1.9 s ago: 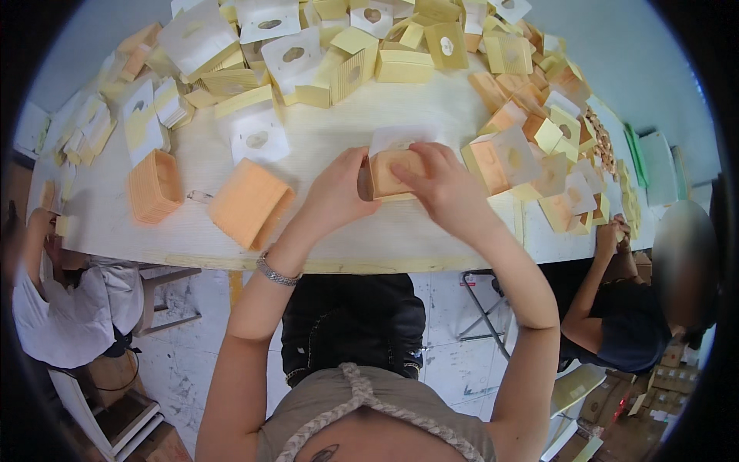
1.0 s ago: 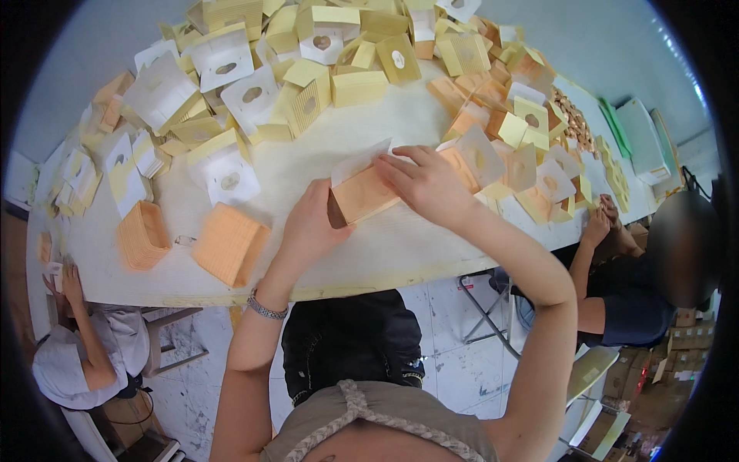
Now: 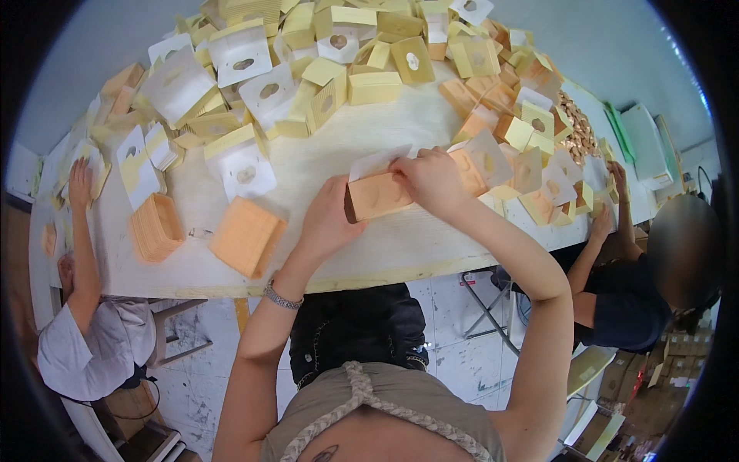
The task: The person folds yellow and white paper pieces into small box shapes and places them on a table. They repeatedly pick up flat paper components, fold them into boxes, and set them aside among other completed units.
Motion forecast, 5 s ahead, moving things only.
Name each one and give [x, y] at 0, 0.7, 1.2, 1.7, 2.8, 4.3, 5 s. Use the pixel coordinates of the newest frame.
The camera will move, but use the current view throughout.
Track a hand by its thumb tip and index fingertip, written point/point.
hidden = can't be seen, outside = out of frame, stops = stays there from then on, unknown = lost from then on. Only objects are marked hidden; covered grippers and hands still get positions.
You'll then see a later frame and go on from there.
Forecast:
yellow and white window box: [381, 185] [376, 189] [405, 169] [442, 142] [466, 132] stops
yellow and white window box: [374, 87] [374, 87] [374, 87] [375, 124] [421, 175] [378, 193] [379, 187]
small bunch of orange plastic trays: [380, 194] [376, 189] [408, 172] [441, 155] [401, 187] [374, 194] [376, 191]
left hand: [362, 220]/[351, 180] [362, 218]/[347, 183] [373, 154]/[378, 115] [368, 149]/[387, 129] [381, 219]/[376, 172] [380, 226]/[340, 160] [377, 224]/[348, 153]
right hand: [398, 180]/[397, 176] [387, 198]/[389, 170] [396, 204]/[396, 174] [422, 168]/[422, 146] [416, 214]/[397, 188] [405, 217]/[387, 195] [386, 213]/[372, 192]

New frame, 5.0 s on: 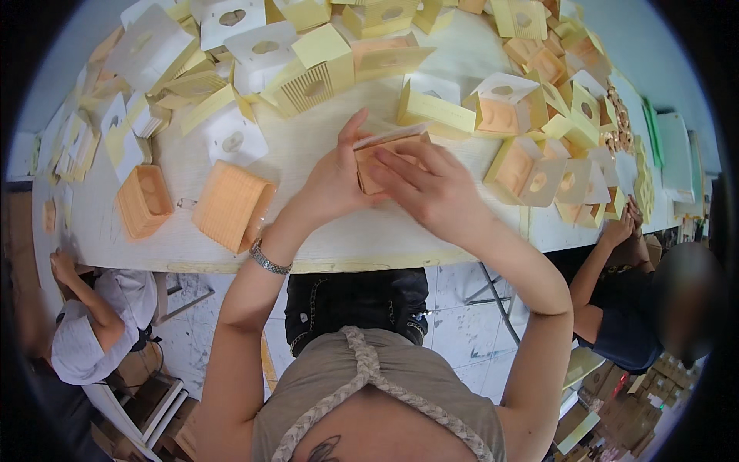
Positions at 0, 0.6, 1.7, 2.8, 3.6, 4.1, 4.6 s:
yellow and white window box: [393, 156] [389, 150] [439, 109] [533, 164] stops
yellow and white window box: [435, 106] [435, 106] [435, 106] [435, 106] [467, 53] [449, 99] [387, 230]
small bunch of orange plastic trays: [389, 164] [391, 161] [448, 122] [396, 198] [442, 214] [457, 180] [447, 245]
yellow box with orange tray: [388, 57] [388, 57] [388, 57] outside hidden hidden hidden
left hand: [387, 198]/[358, 112] [380, 193]/[363, 104] [413, 109]/[418, 50] outside [450, 77]/[452, 73] [403, 150]/[409, 137] [373, 268]/[336, 192]
right hand: [398, 191]/[384, 165] [380, 197]/[373, 161] [486, 120]/[482, 113] [398, 219]/[401, 194] [448, 215]/[456, 192] [473, 173]/[483, 152] [457, 271]/[464, 241]

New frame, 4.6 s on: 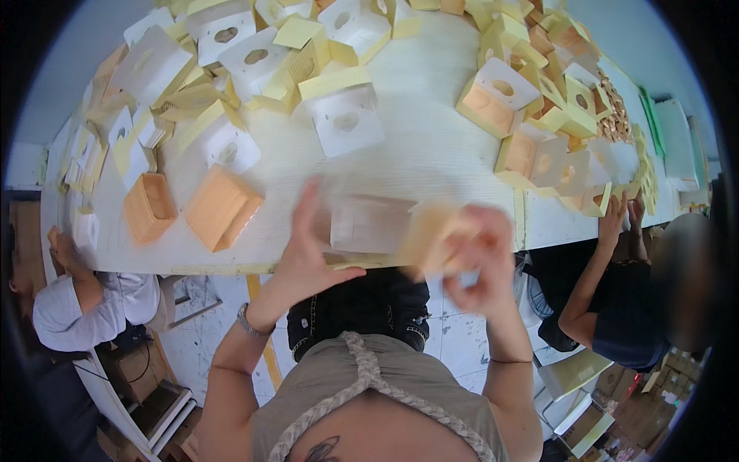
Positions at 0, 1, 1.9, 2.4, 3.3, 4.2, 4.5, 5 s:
yellow and white window box: [372, 225] [353, 185] [353, 185] [353, 185] [366, 177] [354, 180] [319, 164] [306, 161]
small bunch of orange plastic trays: [431, 237] [402, 198] [399, 262] [362, 255] [368, 186] [395, 166] [427, 197] [361, 207]
left hand: [364, 266]/[325, 193] [356, 220]/[318, 167] [401, 310]/[387, 296] [364, 295]/[357, 282] [368, 223]/[339, 157] [366, 215]/[333, 163] [344, 199]/[294, 164] [339, 194]/[288, 158]
right hand: [445, 264]/[445, 231] [427, 207]/[402, 179] [393, 322]/[401, 242] [372, 285]/[370, 223] [410, 205]/[390, 178] [430, 195]/[436, 186] [417, 226]/[431, 216] [378, 222]/[353, 199]

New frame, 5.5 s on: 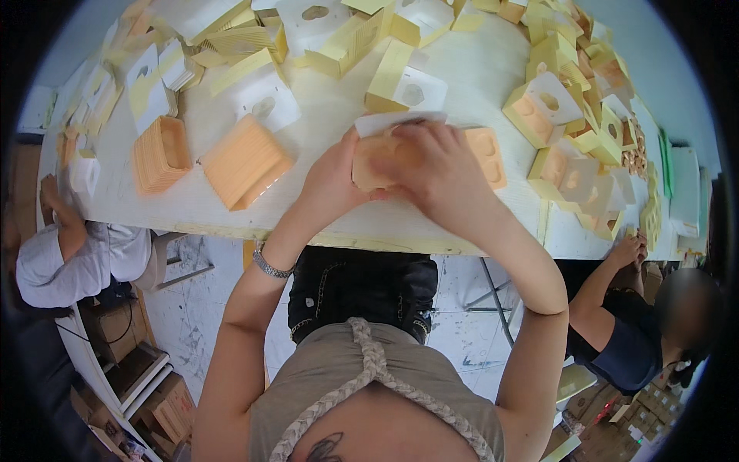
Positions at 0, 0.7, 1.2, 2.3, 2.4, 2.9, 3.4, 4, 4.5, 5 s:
yellow and white window box: [396, 148] [408, 155] [411, 160] [601, 89] [616, 90] [616, 90] hidden hidden hidden hidden
yellow and white window box: [404, 81] [404, 81] [404, 81] [412, 85] [413, 76] [374, 119] [411, 148] [406, 153] [408, 154] [415, 145]
small bunch of orange plastic trays: [387, 162] [408, 163] [408, 166] [579, 99] [592, 95] hidden hidden hidden hidden hidden
orange plastic tray: [484, 158] [484, 158] [484, 158] [484, 158] [484, 158] [460, 172] [415, 154] [402, 160] [412, 155] [416, 150]
left hand: [392, 196]/[370, 118] [390, 199]/[379, 128] [392, 195]/[379, 138] [381, 109]/[396, 91] [387, 130]/[388, 112] [403, 175]/[343, 111] [404, 184]/[378, 126] [402, 197]/[382, 139] [409, 190]/[385, 137] [415, 185]/[388, 133]
right hand: [403, 186]/[384, 159] [439, 189]/[427, 165] [447, 190]/[434, 172] [555, 111]/[569, 89] [520, 148]/[536, 126] [461, 206]/[448, 173] [434, 183]/[418, 170] [421, 193]/[414, 172] [447, 183]/[433, 158] [452, 183]/[445, 153]

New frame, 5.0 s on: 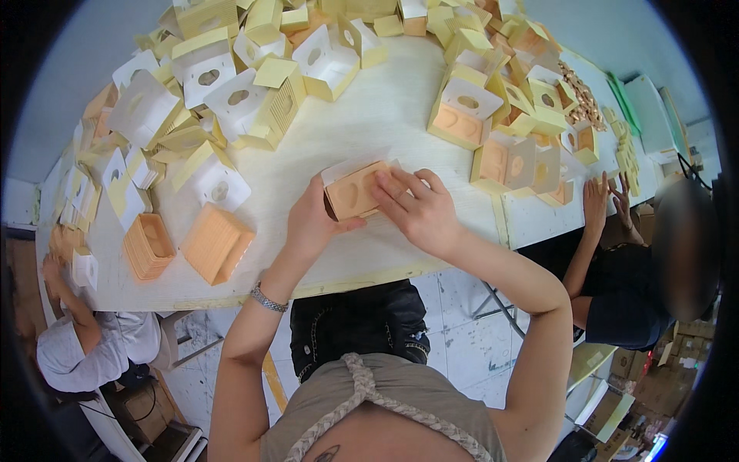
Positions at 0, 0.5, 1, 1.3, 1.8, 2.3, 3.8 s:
yellow and white window box: [358, 187] [351, 191] [356, 177] [354, 178] [357, 180] [364, 208] [443, 171]
orange plastic tray: [358, 192] [351, 196] [355, 180] [353, 180] [363, 178] [370, 201] [442, 177]
left hand: [366, 223]/[330, 184] [363, 221]/[332, 178] [354, 211]/[328, 185] [355, 213]/[326, 179] [352, 215]/[332, 179] [359, 236]/[348, 184] [325, 193]/[286, 153]
right hand: [396, 212]/[380, 187] [393, 209]/[380, 183] [388, 203]/[382, 176] [390, 194]/[383, 167] [357, 218]/[342, 191] [377, 238]/[362, 217] [481, 61]/[491, 58]

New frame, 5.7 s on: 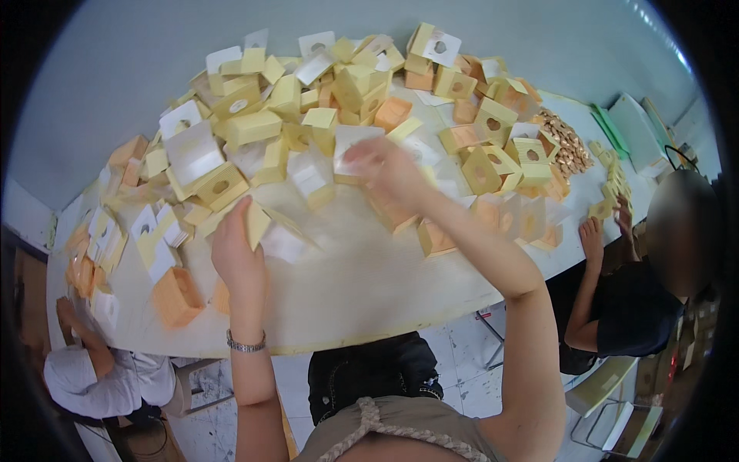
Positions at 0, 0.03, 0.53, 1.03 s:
large stack of orange plastic trays: [223, 296] [223, 296] [223, 296] [267, 306]
yellow and white window box: [271, 229] [256, 230] [236, 237] [236, 237]
yellow and white window box: [357, 154] [357, 154] [340, 116] [322, 160]
left hand: [255, 232]/[230, 195] [245, 233]/[219, 199] [248, 277]/[202, 243] [303, 340]/[266, 281]
right hand: [356, 169]/[363, 160] [371, 142]/[382, 142] [350, 147]/[340, 131] [276, 307]/[281, 306]

